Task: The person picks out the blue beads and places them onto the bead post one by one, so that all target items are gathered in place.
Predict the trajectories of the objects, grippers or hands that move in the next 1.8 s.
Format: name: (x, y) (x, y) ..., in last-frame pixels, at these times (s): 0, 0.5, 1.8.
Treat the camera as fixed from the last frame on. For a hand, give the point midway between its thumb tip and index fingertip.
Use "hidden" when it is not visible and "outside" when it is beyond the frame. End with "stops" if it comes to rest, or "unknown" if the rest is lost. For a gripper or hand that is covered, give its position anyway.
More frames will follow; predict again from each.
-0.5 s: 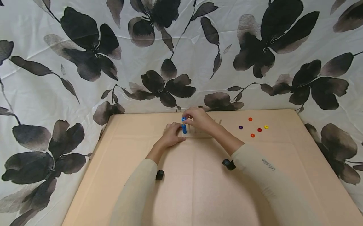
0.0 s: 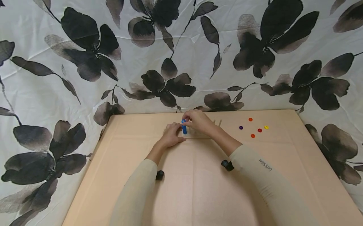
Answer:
right hand: (181, 123) (182, 123) (189, 118)

